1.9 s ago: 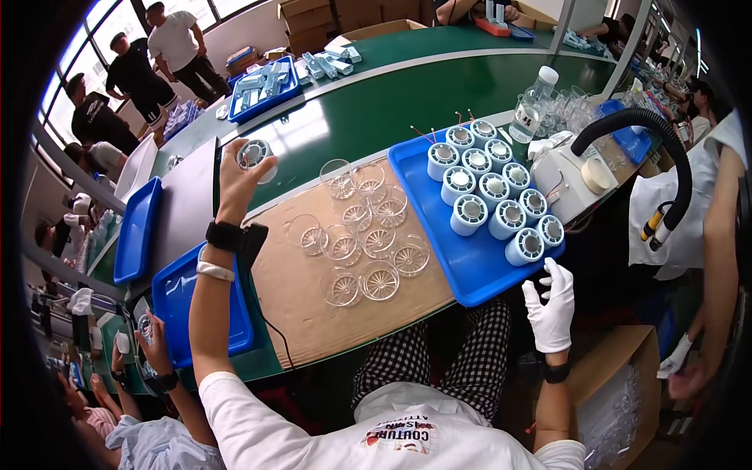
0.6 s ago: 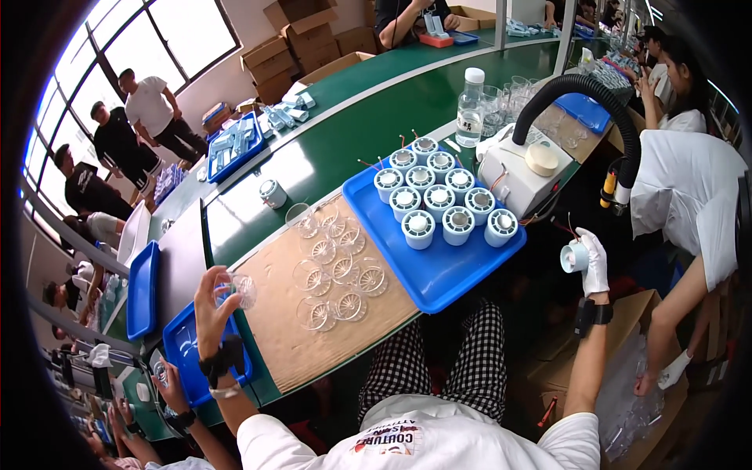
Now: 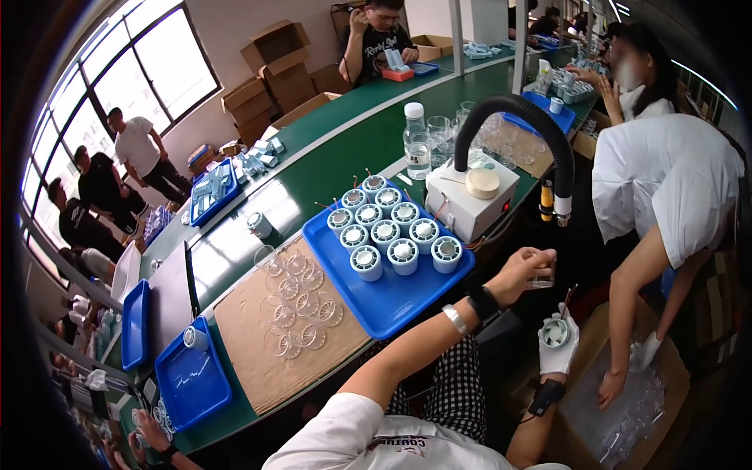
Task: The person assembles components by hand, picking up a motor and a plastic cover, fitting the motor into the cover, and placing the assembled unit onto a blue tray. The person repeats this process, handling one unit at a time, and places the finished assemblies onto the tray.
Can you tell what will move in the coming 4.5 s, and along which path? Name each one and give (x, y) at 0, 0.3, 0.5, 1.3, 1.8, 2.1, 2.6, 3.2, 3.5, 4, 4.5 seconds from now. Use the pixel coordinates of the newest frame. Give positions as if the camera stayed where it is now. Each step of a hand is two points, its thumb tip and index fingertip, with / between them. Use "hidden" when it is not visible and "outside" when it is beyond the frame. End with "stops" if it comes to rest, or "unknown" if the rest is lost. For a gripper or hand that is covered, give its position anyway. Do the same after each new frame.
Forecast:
light blue motor housing: (555, 334) (553, 351) (550, 315) (586, 353) (476, 424) (457, 412) (444, 427) (429, 443) (424, 440) (402, 428) (384, 426)
clear plastic cover: (541, 275) (551, 285) (510, 311) (563, 303) (447, 417) (406, 401) (375, 391) (387, 406) (394, 414) (405, 427) (379, 425)
left hand: (550, 253)/(551, 259) (567, 276)/(552, 278) (509, 287)/(523, 308) (571, 294)/(568, 299) (446, 413)/(471, 401) (404, 409)/(421, 384) (367, 355)/(396, 376) (403, 434)/(404, 412) (414, 419)/(412, 419) (394, 398)/(421, 408) (365, 408)/(386, 403)
right hand: (573, 316)/(563, 305) (572, 333)/(565, 322) (567, 297)/(562, 286) (605, 336)/(603, 309) (470, 400)/(462, 386) (453, 394)/(448, 390) (405, 380)/(396, 379) (419, 421)/(414, 421) (421, 421)/(416, 422) (405, 414)/(403, 406) (396, 422)/(394, 400)

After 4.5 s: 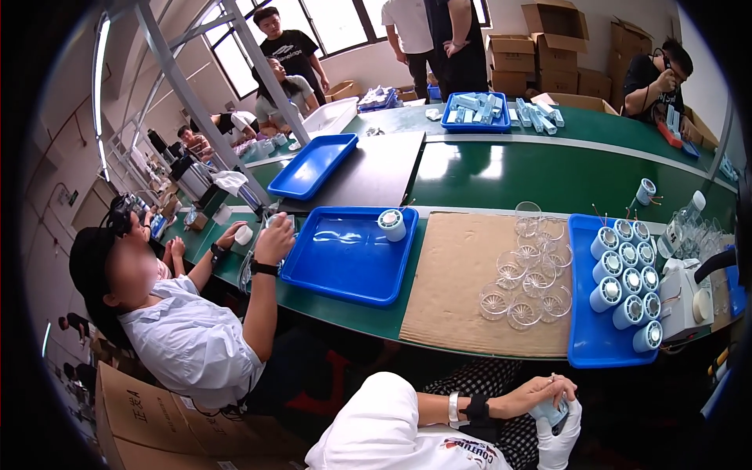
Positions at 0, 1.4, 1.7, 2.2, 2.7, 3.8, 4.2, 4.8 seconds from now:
light blue motor housing: (552, 411) (580, 357) (576, 351) (457, 371) (447, 145) (534, 147) stops
light blue motor housing: (647, 337) (647, 337) (647, 337) (647, 337) (647, 337) (647, 307) (646, 304) (672, 396)
clear plastic cover: hidden hidden hidden hidden hidden (505, 179) (480, 168) (557, 337)
left hand: (560, 386)/(570, 393) (565, 349)/(570, 363) (554, 342)/(560, 357) (430, 379)/(471, 372) (448, 146)/(439, 146) (492, 191)/(513, 170) (476, 181)/(480, 156) (557, 328)/(581, 315)
right hand: (554, 413)/(570, 394) (543, 380)/(572, 348) (538, 374)/(561, 344) (539, 407)/(555, 383) (566, 373)/(576, 355) (643, 295)/(652, 291) (652, 295)/(662, 301) (679, 395)/(683, 386)

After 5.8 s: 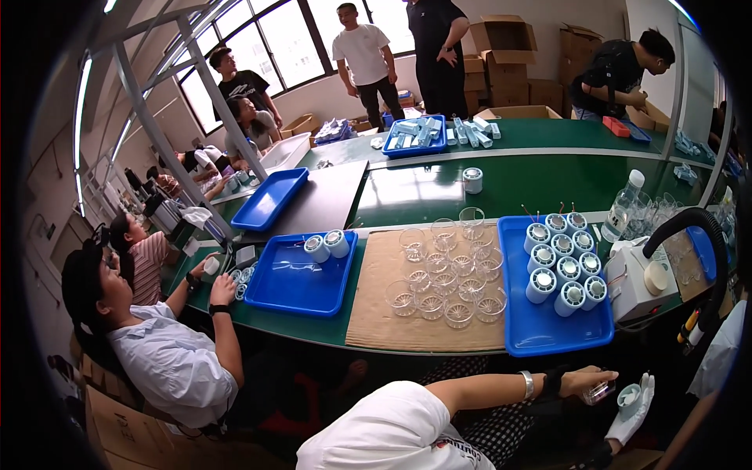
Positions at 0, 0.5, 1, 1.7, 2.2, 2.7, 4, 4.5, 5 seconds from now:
light blue motor housing: (630, 397) (638, 445) (637, 403) (506, 451) (529, 403) (489, 428) (519, 376) (512, 373) (501, 366)
clear plastic cover: (597, 390) (646, 392) (560, 412) (488, 428) (512, 361) hidden (510, 370) (503, 367) hidden
left hand: (618, 372)/(609, 386) (658, 381)/(650, 378) (578, 393)/(570, 411) (502, 414)/(514, 424) (511, 380)/(527, 351) (481, 405)/(510, 374) (500, 385)/(519, 365) (494, 381)/(515, 359) (507, 348)/(515, 363)
right hand: (647, 394)/(654, 378) (657, 427)/(670, 404) (654, 401)/(659, 384) (524, 421)/(534, 401) (537, 379)/(535, 375) (493, 403)/(487, 405) (507, 391)/(535, 361) (503, 393)/(527, 359) (486, 376)/(517, 345)

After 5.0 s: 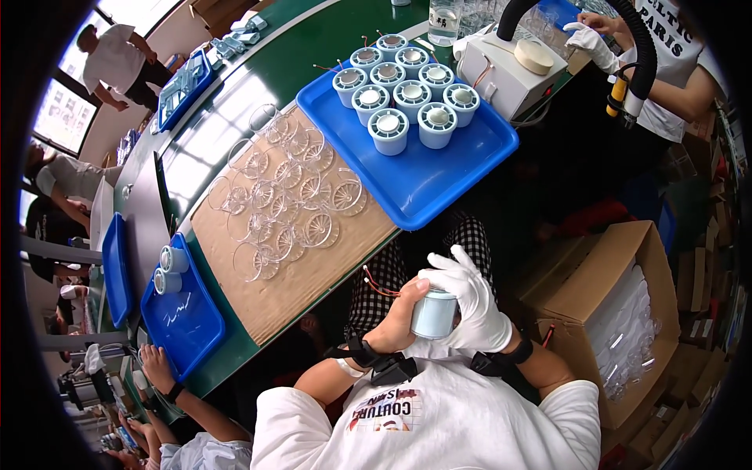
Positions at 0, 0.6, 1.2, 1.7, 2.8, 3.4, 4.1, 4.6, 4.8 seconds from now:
light blue motor housing: (434, 313) (148, 194) (185, 143) (201, 110) stops
light blue motor housing: (436, 125) (439, 123) (482, 126) (599, 140) (615, 196) (629, 313) (599, 212) (628, 260) (620, 283)
clear plastic cover: (256, 262) (256, 262) (256, 262) (256, 262) (248, 317) (621, 223) (543, 234) (597, 217) (622, 189)
left hand: (424, 281)/(447, 279) (161, 208)/(177, 188) (192, 143)/(179, 142) (198, 228)/(177, 187) (265, 328)/(219, 303) (640, 206)/(631, 211) (564, 207)/(564, 234) (616, 187)/(607, 203) (643, 171)/(627, 181)
right hand: (425, 328)/(433, 274) (448, 132)/(449, 105) (487, 133)/(493, 101) (606, 143)/(611, 137) (628, 173)/(612, 154) (643, 288)/(637, 268) (629, 202)/(620, 186) (650, 237)/(647, 208) (646, 270)/(643, 243)

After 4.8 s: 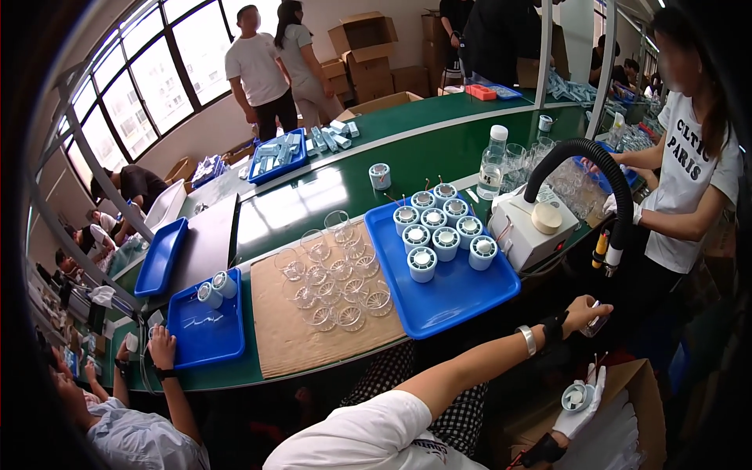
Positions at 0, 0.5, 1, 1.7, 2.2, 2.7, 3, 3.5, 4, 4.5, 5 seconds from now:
light blue motor housing: (576, 397) (570, 328) (478, 394) (453, 377) (446, 382) (422, 400) (427, 383) (448, 347) (441, 353) (402, 358) (258, 195)
clear plastic cover: (593, 321) (491, 366) (442, 389) (423, 354) (428, 369) (422, 389) (418, 401) (437, 353) (429, 358) hidden hidden
left hand: (608, 302)/(596, 313) (495, 345)/(503, 358) (434, 383)/(462, 378) (427, 370)/(430, 334) (444, 346)/(446, 356) (428, 381)/(438, 369) (432, 381)/(434, 393) (435, 363)/(449, 345) (429, 356)/(443, 354) (402, 346)/(419, 356) (268, 225)/(261, 207)
right hand: (600, 385)/(603, 364) (594, 317)/(592, 300) (491, 368)/(498, 340) (449, 364)/(443, 358) (438, 381)/(430, 381) (424, 385)/(416, 384) (431, 380)/(434, 370) (441, 373)/(461, 345) (431, 378)/(456, 343) (392, 377)/(407, 344) (467, 261)/(483, 245)

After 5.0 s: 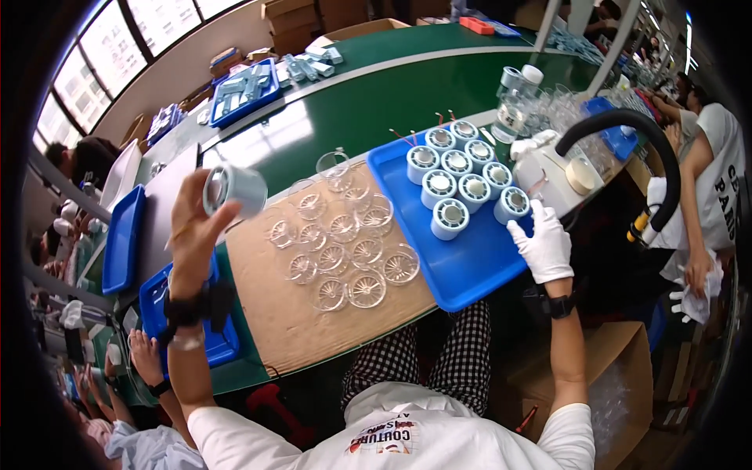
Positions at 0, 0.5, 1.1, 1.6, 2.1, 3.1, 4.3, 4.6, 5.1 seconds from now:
light blue motor housing: (236, 190) (234, 165) (450, 122) stops
light blue motor housing: (511, 204) (511, 229) (599, 271) (614, 283) (590, 358) (639, 318) (519, 368) (487, 390) (482, 384)
clear plastic cover: (278, 230) (278, 230) (275, 225) (456, 286) (625, 274) (607, 275) (463, 349) (460, 363) (461, 355)
left hand: (248, 206)/(232, 174) (254, 171)/(231, 161) (271, 245)/(276, 199) (473, 272)/(480, 243) (649, 265)/(634, 273) (619, 251)/(621, 270) (478, 317)/(482, 343) (480, 331)/(476, 343) (462, 367)/(477, 334)
right hand: (517, 227)/(535, 208) (513, 211)/(520, 208) (616, 253)/(616, 243) (632, 272)/(624, 259) (607, 346)/(602, 336) (657, 301)/(649, 278) (516, 349)/(513, 346) (479, 371)/(474, 372) (479, 362)/(475, 364)

